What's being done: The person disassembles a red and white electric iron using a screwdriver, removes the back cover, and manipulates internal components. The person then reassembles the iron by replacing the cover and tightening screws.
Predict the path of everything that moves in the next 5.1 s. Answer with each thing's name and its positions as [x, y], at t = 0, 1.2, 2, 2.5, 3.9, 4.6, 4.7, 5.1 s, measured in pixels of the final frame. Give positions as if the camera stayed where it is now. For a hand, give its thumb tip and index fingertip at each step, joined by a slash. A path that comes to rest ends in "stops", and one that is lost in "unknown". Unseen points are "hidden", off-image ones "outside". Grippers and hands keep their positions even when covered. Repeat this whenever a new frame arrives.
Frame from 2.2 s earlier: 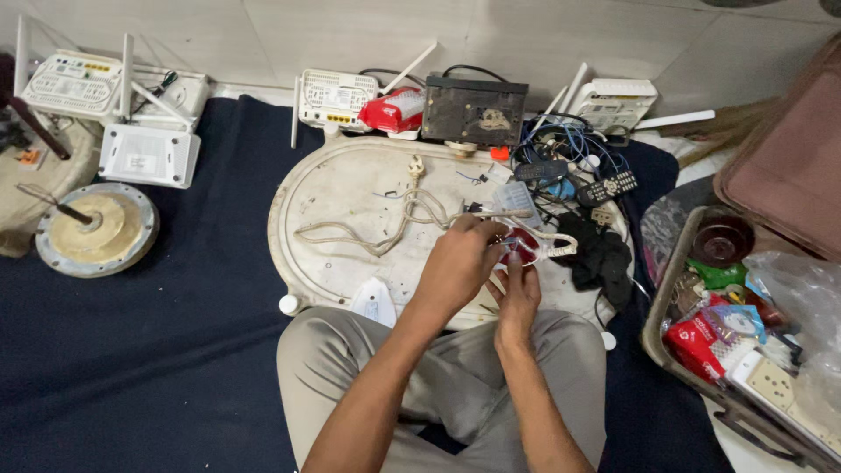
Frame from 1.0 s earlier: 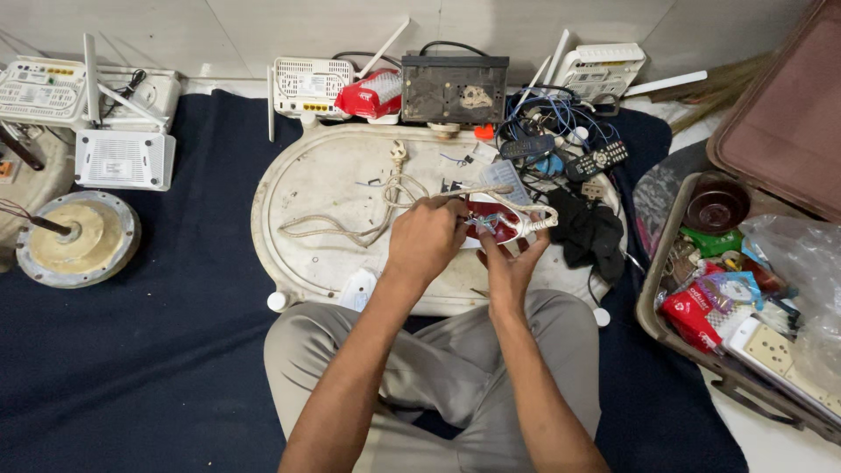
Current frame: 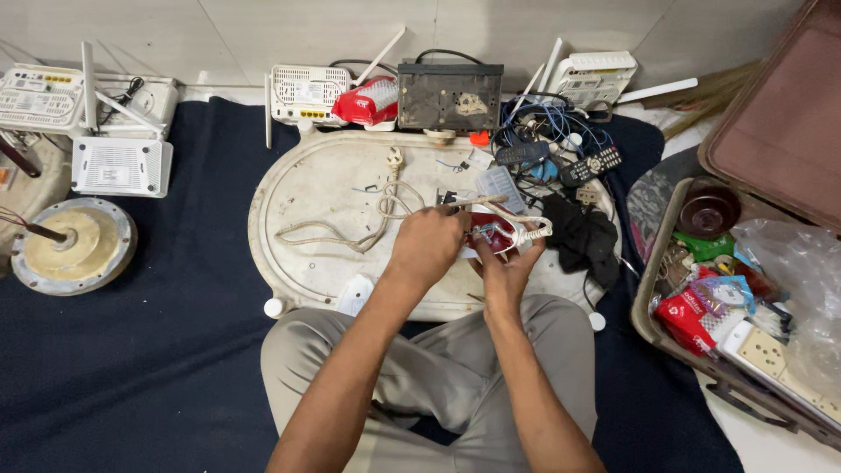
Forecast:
red and white electric iron: [491, 234] [494, 235] [498, 242] [500, 244] [475, 247] [458, 230] stops
left hand: [459, 231]/[459, 229] [466, 233]/[463, 237] [487, 226]/[484, 218] [493, 227]/[496, 218] [454, 237]/[452, 229] [452, 207]/[446, 197] [448, 210]/[441, 198] [452, 219]/[443, 207]
right hand: [477, 240]/[524, 224] [479, 241]/[524, 225] [480, 242]/[521, 224] [478, 246]/[522, 225] [465, 256]/[491, 229] [469, 233]/[492, 215] [466, 231]/[495, 214] [468, 230]/[482, 223]

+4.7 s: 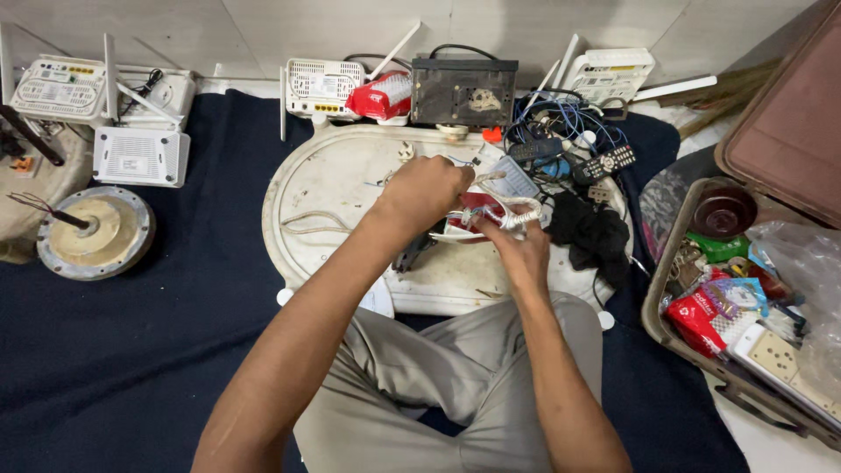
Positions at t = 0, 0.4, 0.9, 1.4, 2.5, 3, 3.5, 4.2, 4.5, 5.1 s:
red and white electric iron: [468, 221] [467, 224] [471, 242] [471, 241] [474, 237] [473, 239] [471, 240] [470, 235] stops
left hand: [462, 201]/[455, 188] [465, 210]/[457, 197] [480, 208]/[471, 202] [475, 206]/[462, 207] [474, 199]/[465, 199] [480, 214]/[475, 210] [483, 197]/[479, 197] [470, 198]/[468, 199] [474, 200]/[470, 203] [476, 200]/[470, 202]
right hand: [479, 222]/[507, 206] [481, 221]/[495, 215] [498, 220]/[490, 225] [501, 214]/[490, 210] [500, 210]/[487, 204] [500, 208]/[485, 209] [497, 208]/[483, 210] [498, 206]/[488, 203] [496, 205]/[484, 205] [495, 205]/[481, 206]

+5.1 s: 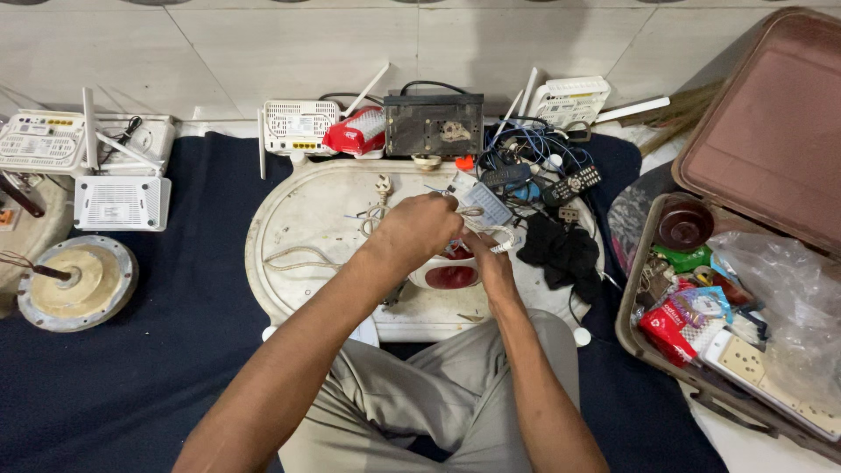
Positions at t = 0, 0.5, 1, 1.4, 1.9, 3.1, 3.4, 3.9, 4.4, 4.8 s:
left hand: [448, 232]/[443, 233] [453, 233]/[444, 230] [445, 227]/[443, 219] [453, 245]/[447, 242] [444, 230]/[439, 215] [436, 241]/[434, 240] [441, 246]/[435, 247] [431, 252]/[420, 255] [442, 251]/[431, 249] [442, 239]/[436, 234]

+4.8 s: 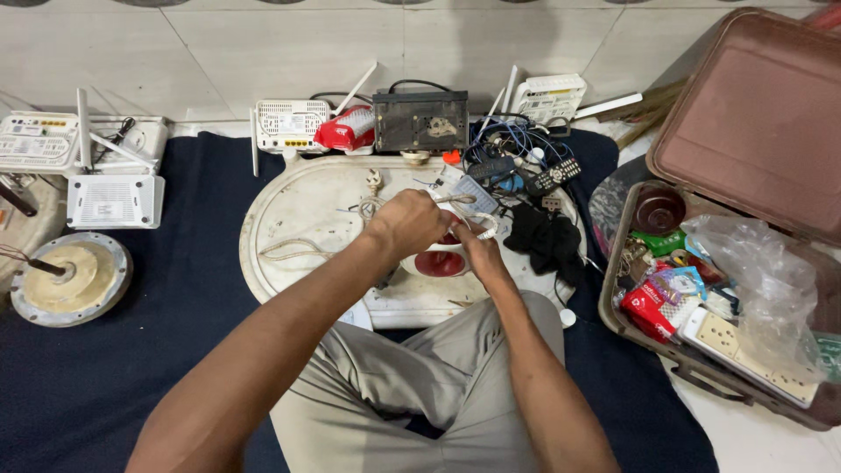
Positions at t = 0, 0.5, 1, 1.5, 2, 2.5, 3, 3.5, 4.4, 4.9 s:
left hand: [433, 227]/[428, 223] [437, 232]/[426, 232] [436, 234]/[425, 235] [431, 228]/[427, 220] [417, 249]/[411, 244] [407, 251]/[398, 250] [429, 237]/[420, 232] [427, 239]/[422, 236] [432, 235]/[421, 225] [424, 245]/[417, 229]
right hand: [458, 227]/[448, 225] [457, 227]/[445, 227] [453, 227]/[444, 236] [452, 234]/[446, 241] [451, 237]/[442, 245] [449, 237]/[444, 246] [449, 237]/[442, 237] [449, 240]/[444, 246] [451, 239]/[443, 242] [451, 244]/[446, 252]

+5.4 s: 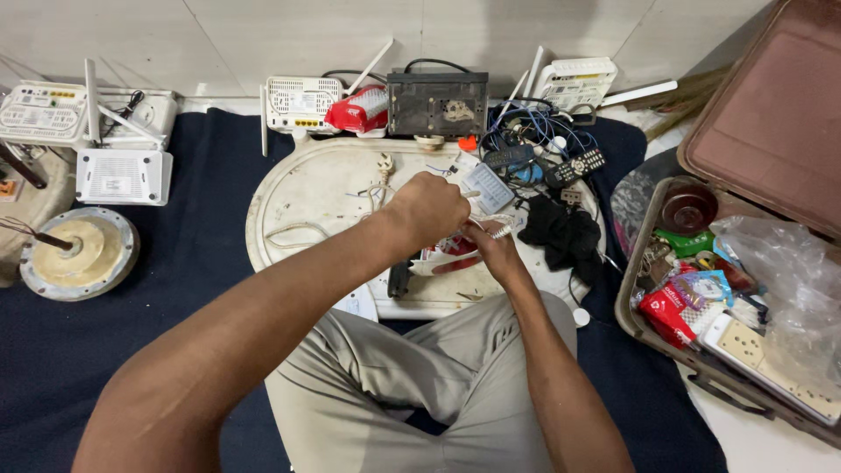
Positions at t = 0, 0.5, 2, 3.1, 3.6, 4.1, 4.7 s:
right hand: [468, 229]/[461, 240] [465, 224]/[456, 232] [462, 224]/[455, 235] [462, 229]/[453, 236] [454, 232]/[451, 237] [450, 236]/[444, 233] [448, 236]/[445, 235]

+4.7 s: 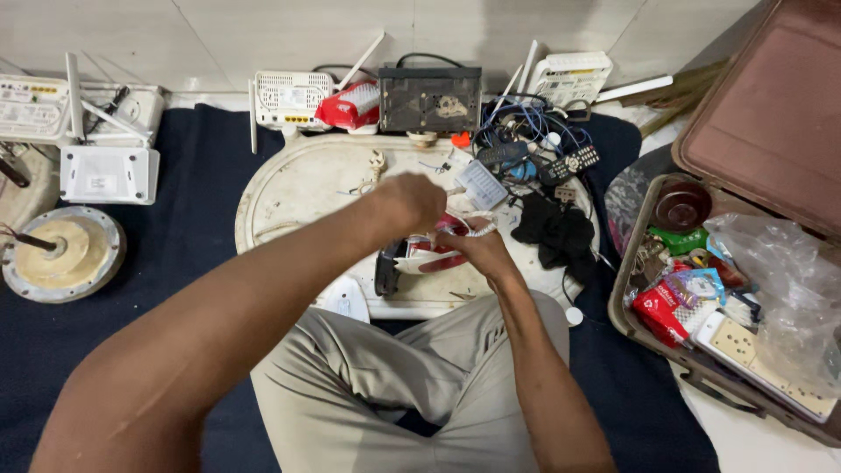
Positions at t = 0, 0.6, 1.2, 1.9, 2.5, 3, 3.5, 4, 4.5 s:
left hand: [427, 229]/[420, 220] [439, 239]/[437, 218] [441, 234]/[436, 206] [429, 231]/[426, 220] [432, 215]/[427, 214] [427, 220]/[419, 216] [427, 233]/[420, 222] [431, 229]/[419, 227] [428, 232]/[421, 232]

